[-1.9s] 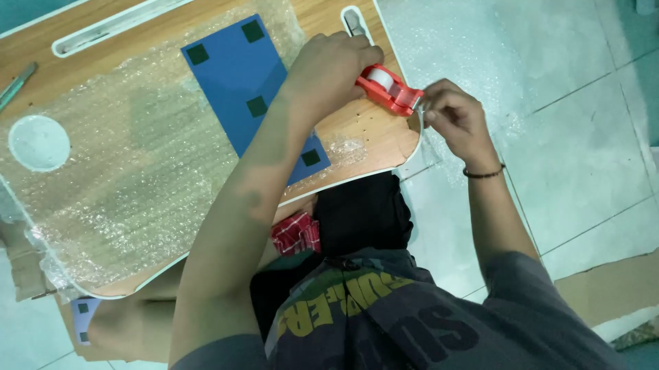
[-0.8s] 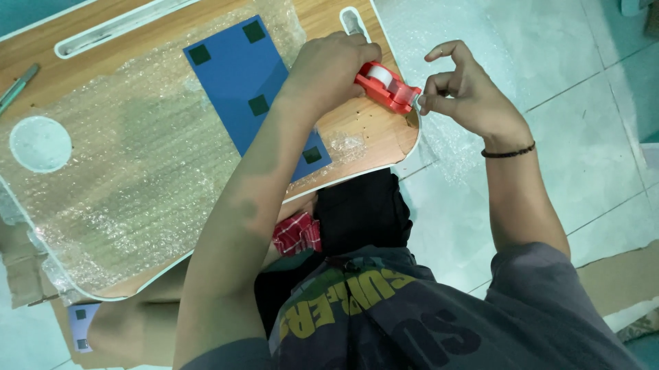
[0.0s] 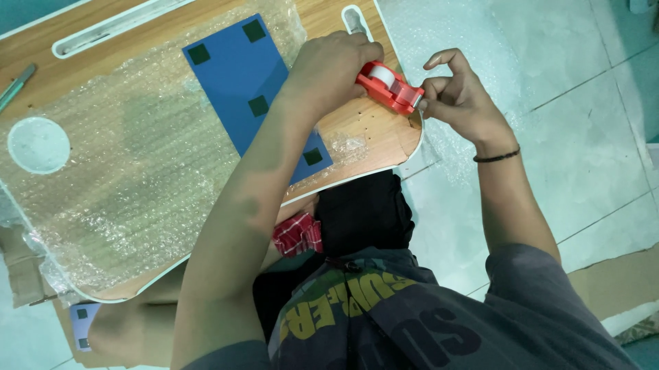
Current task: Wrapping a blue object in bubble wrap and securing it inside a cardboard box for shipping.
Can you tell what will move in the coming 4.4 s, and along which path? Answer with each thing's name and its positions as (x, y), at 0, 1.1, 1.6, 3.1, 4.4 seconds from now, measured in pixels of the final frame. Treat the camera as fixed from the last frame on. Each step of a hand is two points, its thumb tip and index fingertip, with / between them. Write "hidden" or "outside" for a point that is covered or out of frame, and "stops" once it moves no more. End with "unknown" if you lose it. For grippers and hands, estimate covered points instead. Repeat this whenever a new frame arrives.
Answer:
red tape dispenser: (390, 86) (402, 70) stops
clear bubble wrap sheet: (155, 160) (155, 160) (155, 160) (165, 170) (173, 164)
blue panel with dark squares: (257, 106) (257, 106) (259, 109) (267, 110) (271, 110)
clear tape strip: (427, 66) hidden hidden (343, 88) (381, 67)
clear tape strip: (422, 104) hidden (362, 138) hidden (336, 108)
left hand: (359, 88)/(368, 63) (333, 89)/(342, 59) (289, 172)/(291, 147) (320, 160)/(314, 112) (319, 160)/(312, 137)
right hand: (424, 108)/(429, 67) (396, 104)/(451, 64) (360, 134)/(359, 89) (346, 134)/(336, 91) (345, 129)/(369, 70)

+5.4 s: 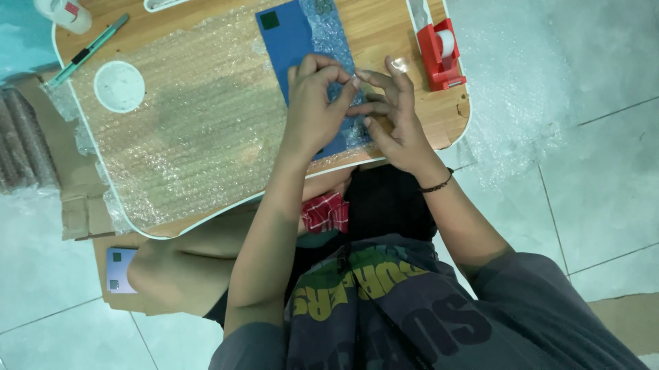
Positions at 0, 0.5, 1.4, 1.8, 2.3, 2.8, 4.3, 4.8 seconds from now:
clear bubble wrap sheet: (220, 113) (222, 107) (226, 114) (222, 130) (222, 139) (221, 136) (224, 126) (224, 128)
clear tape strip: (399, 65) (372, 75) (390, 71) hidden hidden hidden hidden hidden
clear tape strip: (358, 78) (344, 106) (357, 138) (339, 137) (342, 130) (356, 123) stops
left hand: (355, 84)/(350, 89) (337, 106)/(329, 114) (352, 138)/(342, 81) (338, 132)/(334, 137) (345, 125)/(341, 131) (357, 118)/(354, 119) (351, 120)/(341, 130) (349, 124)/(339, 135)
right hand: (367, 121)/(388, 61) (355, 126)/(363, 73) (360, 131)/(376, 71) (362, 137)/(364, 83) (366, 136)/(368, 79) (367, 138)/(365, 80) (365, 143)/(366, 81) (362, 142)/(367, 82)

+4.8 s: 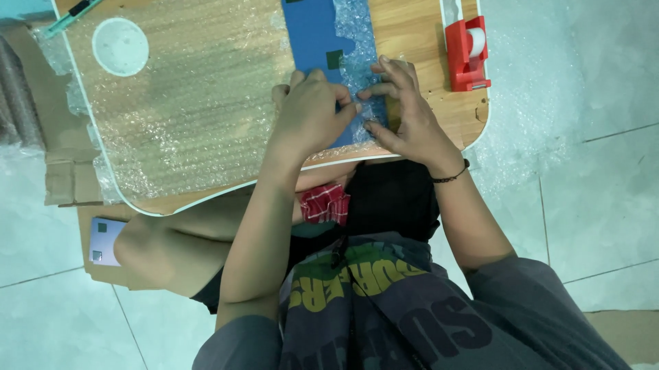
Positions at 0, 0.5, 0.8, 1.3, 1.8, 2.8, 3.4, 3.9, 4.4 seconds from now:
left hand: (355, 108)/(343, 118) (363, 107)/(330, 106) (355, 113)/(324, 107) (357, 106)/(327, 102) (347, 106)/(322, 86) (355, 131)/(329, 102) (360, 122)/(328, 97) (345, 119)/(330, 105) (353, 123)/(330, 105)

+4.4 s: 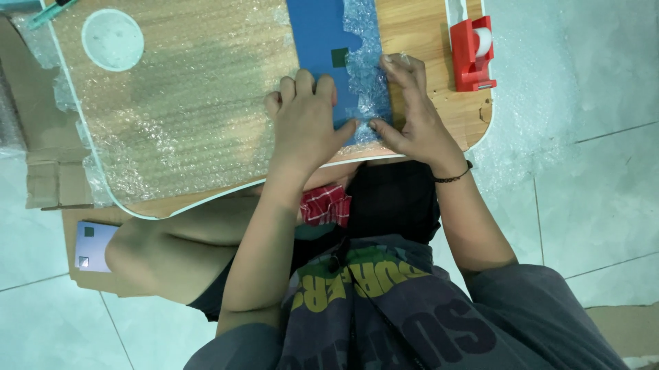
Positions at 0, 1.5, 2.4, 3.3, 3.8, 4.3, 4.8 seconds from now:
clear bubble wrap sheet: (223, 91) (226, 88) (232, 79) (232, 79) (243, 71) stops
clear tape strip: (402, 59) (400, 56) (415, 70) (341, 138) (356, 59) (362, 61) (365, 66)
left hand: (353, 122)/(331, 104) (373, 140)/(361, 93) (364, 104)/(350, 65) (329, 134)/(335, 144) (347, 59)/(341, 71) (352, 61)/(341, 74) (364, 65)/(341, 85)
right hand: (372, 122)/(382, 60) (375, 122)/(382, 56) (392, 129)/(393, 67) (408, 99)/(401, 71) (376, 73)/(368, 50) (372, 77)/(364, 49) (372, 78)/(364, 49)

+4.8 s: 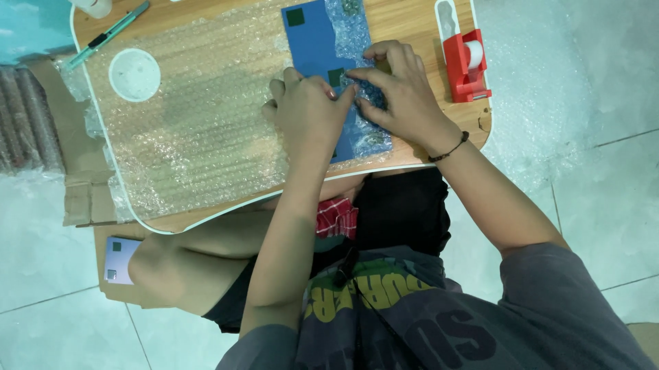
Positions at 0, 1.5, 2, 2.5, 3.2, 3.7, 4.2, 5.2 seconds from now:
red tape dispenser: (466, 66) (466, 66) (466, 66) (466, 66) (466, 66) (450, 80) (447, 101) (449, 100)
clear bubble wrap sheet: (233, 113) (230, 115) (224, 115) (231, 105) (233, 103) (239, 96) stops
left hand: (353, 89)/(332, 110) (347, 94)/(310, 98) (338, 95)/(302, 82) (340, 93)/(305, 83) (316, 96)/(307, 93) (408, 107)/(431, 56) (426, 103)/(439, 75) (417, 101)/(436, 69)
right hand: (361, 102)/(351, 75) (355, 100)/(351, 64) (354, 100)/(349, 64) (354, 100)/(350, 66) (356, 98)/(354, 64) (453, 112)/(492, 61) (472, 86)/(466, 102) (482, 117)/(487, 127)

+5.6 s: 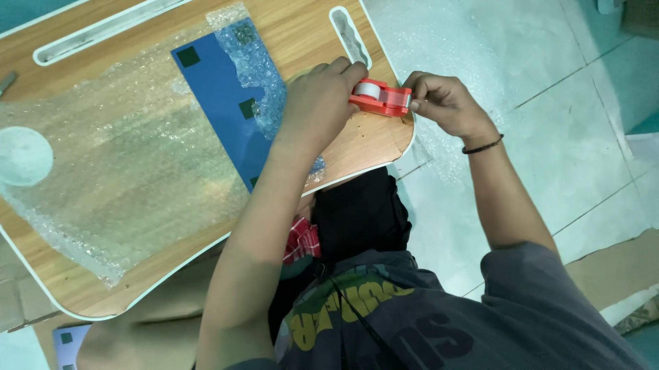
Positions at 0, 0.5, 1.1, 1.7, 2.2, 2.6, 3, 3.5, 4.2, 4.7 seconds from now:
red tape dispenser: (380, 98) (375, 95) (375, 94) (375, 94) (378, 92) (381, 43) outside (368, 6) stops
clear bubble wrap sheet: (141, 152) (141, 152) (141, 152) (141, 152) (141, 152) (141, 152) (141, 152) (141, 152) (141, 152) (158, 165)
clear tape strip: (409, 102) (405, 99) (404, 99) (403, 101) (410, 93) (387, 116) (354, 147) (309, 189) (247, 147) (213, 74)
left hand: (350, 105)/(361, 69) (347, 103)/(357, 73) (347, 102)/(359, 74) (347, 103)/(359, 76) (349, 98)/(366, 65) (354, 147)/(354, 106) (339, 249)/(343, 238) (314, 217)/(294, 172) (230, 160)/(235, 160) (192, 71)/(187, 87)
right hand: (411, 106)/(423, 110) (404, 104)/(416, 109) (400, 105)/(415, 110) (400, 109)/(413, 114) (385, 119)/(427, 82) (390, 75)/(433, 39) (374, 21)/outside (365, 219)/(317, 182) (322, 91)/(302, 77) (271, 77)/(249, 47)

